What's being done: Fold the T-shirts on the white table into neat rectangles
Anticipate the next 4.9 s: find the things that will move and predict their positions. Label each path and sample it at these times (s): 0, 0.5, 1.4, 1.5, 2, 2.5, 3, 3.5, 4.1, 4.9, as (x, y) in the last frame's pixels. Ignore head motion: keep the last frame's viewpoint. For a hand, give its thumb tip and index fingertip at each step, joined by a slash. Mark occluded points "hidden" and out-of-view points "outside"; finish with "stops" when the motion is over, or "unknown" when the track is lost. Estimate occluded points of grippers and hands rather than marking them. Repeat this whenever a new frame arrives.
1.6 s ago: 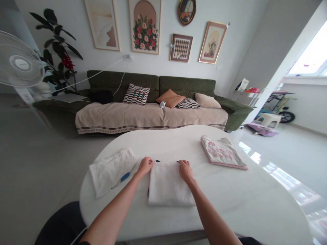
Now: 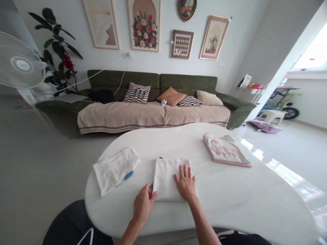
white jersey T-shirt with navy collar and number 7: (172, 180) (174, 181) (175, 187) (175, 187) (175, 188) (176, 190) (176, 192) (178, 187) (180, 183) (221, 186)
left hand: (154, 193)/(152, 188) (160, 183)/(163, 181) (159, 198)/(158, 188) (160, 199)/(159, 188) (159, 197)/(155, 187) (159, 191)/(156, 192) (163, 187)/(160, 187) (161, 179)/(159, 178) (171, 184)/(168, 176) (196, 192)/(192, 175)
right hand: (176, 175)/(182, 166) (165, 194)/(165, 176) (189, 203)/(184, 203) (188, 203)/(184, 203) (196, 191)/(197, 194) (193, 186)/(196, 192) (191, 188)/(194, 192) (192, 179)/(193, 182) (191, 181)/(185, 182) (235, 192)/(228, 185)

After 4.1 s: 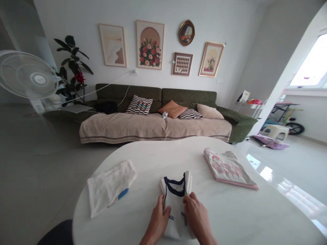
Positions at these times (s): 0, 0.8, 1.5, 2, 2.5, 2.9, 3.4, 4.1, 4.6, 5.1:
white jersey T-shirt with navy collar and number 7: (177, 206) (219, 215) (231, 162) (230, 161) (228, 165) stops
white T-shirt with blue print: (111, 186) (111, 186) (111, 186) (111, 186) (110, 183) (160, 226) (165, 232) (167, 193) (168, 189) (164, 195)
left hand: (169, 205)/(166, 194) (196, 217)/(192, 195) (218, 168)/(215, 159) (213, 180)/(211, 173) (125, 185)/(125, 181) (151, 216)/(154, 205) (141, 211)/(145, 210) (143, 227)/(146, 224) (159, 214)/(157, 205) (129, 207)/(130, 210)
right hand: (190, 202)/(184, 203) (240, 220)/(232, 209) (245, 168)/(242, 166) (227, 172)/(225, 165) (195, 210)/(191, 201) (178, 203)/(172, 193) (185, 202)/(180, 201) (195, 225)/(191, 219) (189, 214)/(189, 217) (198, 214)/(200, 214)

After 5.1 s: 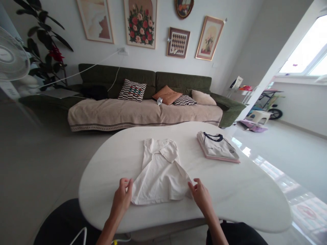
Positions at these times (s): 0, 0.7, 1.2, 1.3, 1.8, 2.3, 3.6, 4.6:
white T-shirt with blue print: (161, 174) (159, 182) (158, 180) (158, 179) (158, 179) (161, 180) (163, 172) (161, 173)
left hand: (131, 184)/(132, 187) (144, 173)/(144, 167) (159, 177)/(160, 167) (159, 178)/(160, 167) (159, 178)/(159, 167) (166, 162)/(165, 155) (159, 167)/(158, 157) (134, 153)/(136, 152)
right hand: (191, 185)/(193, 185) (185, 176)/(182, 177) (175, 175)/(170, 171) (176, 171)/(171, 167) (170, 161)/(171, 155) (170, 161)/(175, 153) (171, 157)/(175, 149) (181, 205)/(184, 191)

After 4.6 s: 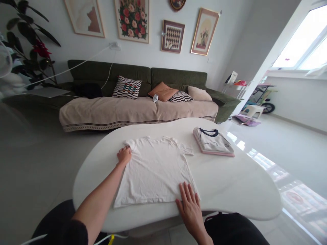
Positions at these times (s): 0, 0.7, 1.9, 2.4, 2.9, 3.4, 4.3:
white T-shirt with blue print: (156, 170) (156, 170) (163, 175) (159, 170) (159, 166) (156, 168) (160, 173)
right hand: (178, 201)/(181, 186) (177, 200)/(181, 186) (198, 181)/(198, 184) (176, 141)/(175, 141) (173, 137)/(173, 137) (160, 144)/(164, 138) (143, 193)/(144, 178)

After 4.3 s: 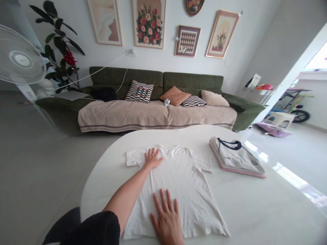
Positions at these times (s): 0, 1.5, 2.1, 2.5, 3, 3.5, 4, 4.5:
left hand: (162, 157)/(158, 150) (173, 180)/(171, 167) unknown
right hand: (152, 215)/(154, 195) (198, 234)/(197, 211) (211, 167)/(212, 174) (213, 165)/(211, 164) (186, 177)/(192, 168) (186, 177)/(196, 168) (193, 157)/(188, 154) (184, 155)/(185, 149)

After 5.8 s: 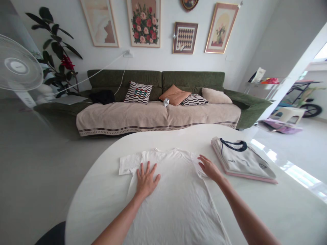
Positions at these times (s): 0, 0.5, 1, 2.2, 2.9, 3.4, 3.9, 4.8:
white T-shirt with blue print: (171, 195) (167, 194) (167, 194) (170, 201) (180, 201) (181, 201) (179, 200) (177, 196)
left hand: (159, 176)/(156, 165) (157, 171)/(155, 162) (144, 155)/(143, 150) (129, 151)/(129, 151) (168, 149)/(166, 149) (169, 150)/(167, 150) (152, 156)/(153, 153) (151, 152)/(151, 152)
right hand: (201, 165)/(198, 162) (174, 177)/(171, 169) (157, 195)/(157, 180) outside/(118, 237) outside/(148, 243) outside (170, 215)/(166, 218) (172, 154)/(173, 156)

